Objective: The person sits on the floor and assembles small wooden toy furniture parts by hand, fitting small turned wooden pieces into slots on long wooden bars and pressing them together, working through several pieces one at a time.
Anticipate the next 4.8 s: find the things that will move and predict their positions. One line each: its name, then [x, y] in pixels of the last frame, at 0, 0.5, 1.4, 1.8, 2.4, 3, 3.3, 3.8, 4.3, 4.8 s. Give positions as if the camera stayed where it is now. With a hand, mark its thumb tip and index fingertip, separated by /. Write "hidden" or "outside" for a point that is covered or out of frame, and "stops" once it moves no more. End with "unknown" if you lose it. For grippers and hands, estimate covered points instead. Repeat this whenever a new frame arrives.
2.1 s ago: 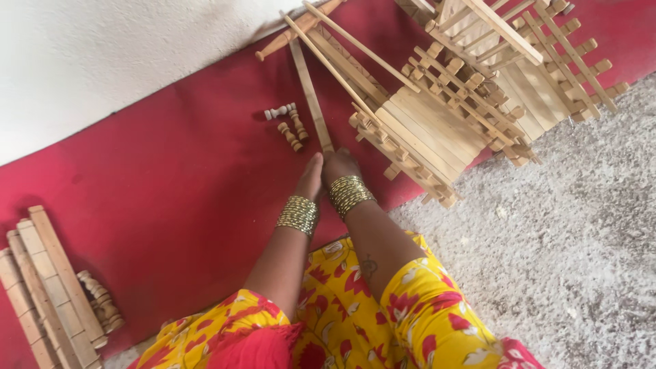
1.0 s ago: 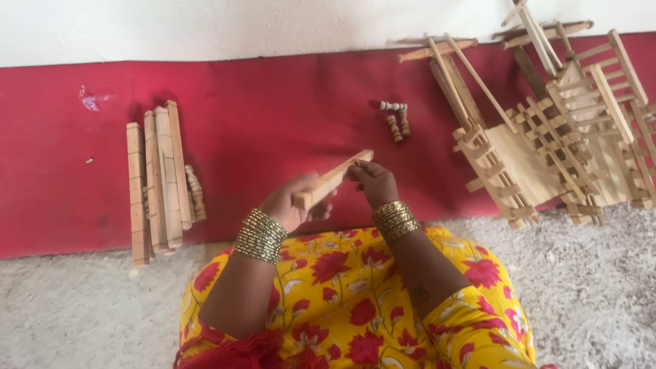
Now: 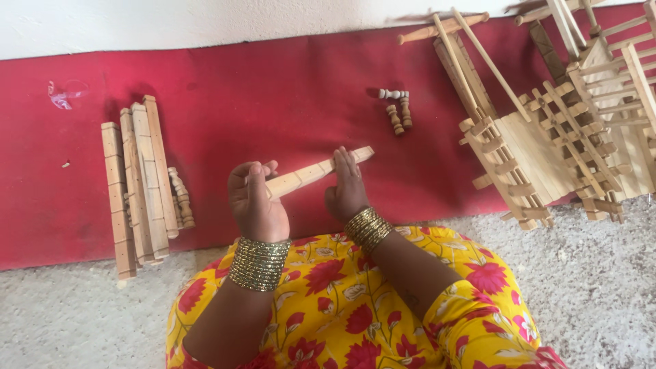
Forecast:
long square wooden bar with grooves: [318, 171] [324, 175] [311, 172] [313, 172] [306, 169] [301, 174] [302, 176] [296, 173] [311, 177] [274, 160]
left hand: [257, 168]/[256, 167] [276, 180]/[277, 172] [224, 171]/[239, 182] [235, 172]/[246, 182] [241, 179]/[239, 178] [208, 174]/[228, 179] [207, 189]/[236, 185] [242, 167]/[249, 171] [241, 170]/[259, 179] [262, 151]/[287, 147]
right hand: [337, 186]/[338, 152] [297, 216]/[289, 178] [353, 178]/[361, 147] [309, 215]/[299, 175] [341, 178]/[338, 146] [340, 177]/[331, 153] [322, 182]/[326, 153] [340, 172]/[337, 150] [293, 198]/[290, 172] [357, 164]/[362, 148]

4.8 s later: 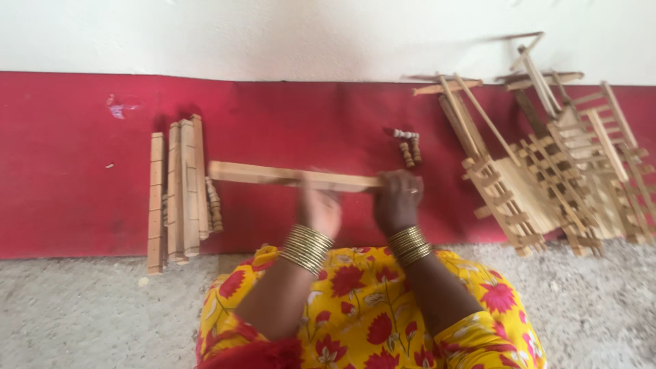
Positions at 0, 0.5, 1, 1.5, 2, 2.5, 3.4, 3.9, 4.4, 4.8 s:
long square wooden bar with grooves: [305, 178] [281, 154] [322, 174] [332, 181] [346, 199] [336, 201] [328, 189] [344, 187] [318, 191] [335, 196]
left hand: [298, 169]/[319, 168] [284, 166]/[305, 164] [324, 185]/[325, 190] [326, 175]/[336, 166] [336, 189]/[349, 195] [321, 194]/[343, 201] [282, 175]/[306, 175] [287, 182]/[308, 179] [272, 177]/[283, 179] [282, 186]/[305, 176]
right hand: [376, 190]/[382, 176] [339, 219]/[341, 213] [346, 211]/[334, 186] [343, 242]/[327, 199] [356, 199]/[344, 175] [366, 188]/[355, 180] [367, 182]/[367, 177] [332, 211]/[326, 178] [359, 185]/[354, 189] [334, 201]/[332, 194]

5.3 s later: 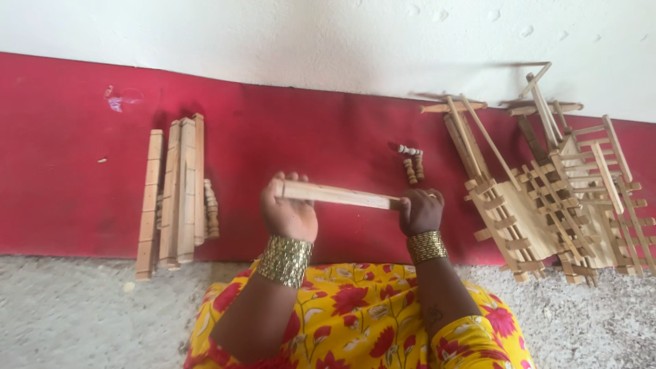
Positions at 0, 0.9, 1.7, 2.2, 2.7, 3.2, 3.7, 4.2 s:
long square wooden bar with grooves: [343, 196] [352, 200] [359, 207] [356, 205] [350, 205] [354, 207] [342, 211] [342, 211]
left hand: [270, 178]/[283, 178] [293, 209]/[300, 214] [299, 212]/[307, 215] [293, 212]/[299, 219] [291, 210]/[298, 217] [294, 212]/[300, 216] [293, 197]/[297, 203] [287, 195]/[294, 196]
right hand: [403, 194]/[403, 198] [358, 203]/[353, 189] [336, 229]/[329, 206] [375, 197]/[370, 189] [382, 190]/[373, 187] [338, 225]/[332, 202] [369, 193]/[365, 209] [352, 207]/[347, 205]

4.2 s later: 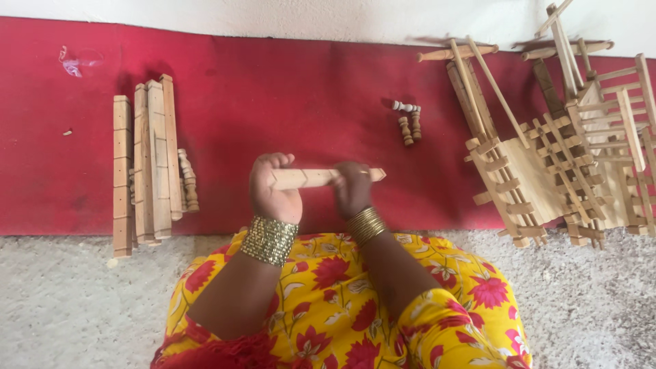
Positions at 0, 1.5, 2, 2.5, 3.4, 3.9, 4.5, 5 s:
long square wooden bar with grooves: [326, 177] [347, 182] [347, 190] [345, 178] [361, 169] [351, 170] [337, 166] [324, 173]
left hand: [262, 163]/[271, 164] [292, 174]/[337, 175] [294, 192]/[334, 189] [298, 184]/[332, 170] [317, 167]/[350, 161] [320, 167]/[348, 162] [307, 168]/[324, 160] [298, 163]/[317, 163]
right hand: [337, 172]/[334, 170] [336, 201]/[340, 176] [327, 216]/[330, 187] [327, 198]/[332, 178] [373, 172]/[377, 150] [343, 190]/[342, 158] [370, 158]/[379, 145] [373, 155]/[370, 150]

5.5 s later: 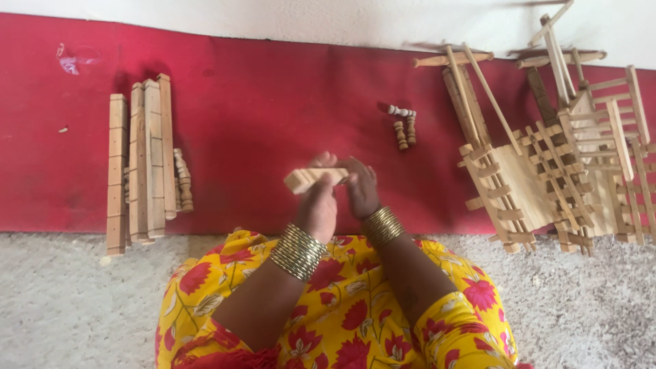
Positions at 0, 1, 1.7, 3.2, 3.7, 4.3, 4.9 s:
long square wooden bar with grooves: [322, 177] [323, 183] [326, 180] [332, 176] [266, 165] [259, 140] [354, 193]
left hand: [330, 174]/[326, 157] [293, 163]/[300, 140] [305, 183]/[314, 145] [293, 163]/[297, 164] [294, 158]/[313, 161] [257, 145]/[275, 141] [360, 185]/[361, 195]
right hand: [353, 171]/[335, 164] [331, 211]/[320, 170] [335, 212]/[317, 167] [356, 180]/[356, 168] [340, 174]/[346, 168] [351, 164]/[329, 167] [358, 164]/[360, 129]

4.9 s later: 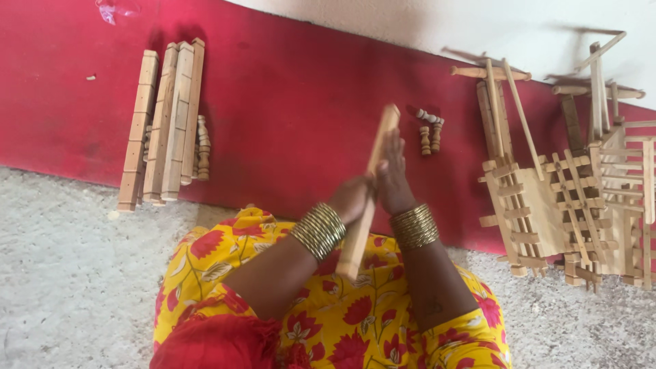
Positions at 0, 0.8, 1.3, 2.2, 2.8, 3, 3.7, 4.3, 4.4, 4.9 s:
long square wooden bar with grooves: [370, 191] [347, 184] [355, 191] [345, 187] [350, 149] [340, 160] [339, 171] [347, 170] [346, 166] [344, 152]
left hand: [376, 184]/[375, 194] [352, 165]/[370, 171] [358, 170]/[369, 181] [345, 165]/[360, 173] [357, 164]/[363, 162] [302, 135]/[299, 132] [278, 130]/[284, 141] [288, 155]/[300, 158] [271, 155]/[289, 159] [316, 133]/[320, 135]
right hand: [380, 162]/[386, 128] [365, 177]/[373, 135] [388, 162]/[388, 130] [366, 182]/[345, 151] [389, 156]/[366, 174] [381, 160]/[371, 176] [360, 164]/[354, 180] [359, 170]/[364, 164] [402, 161]/[397, 162] [445, 157]/[429, 154]

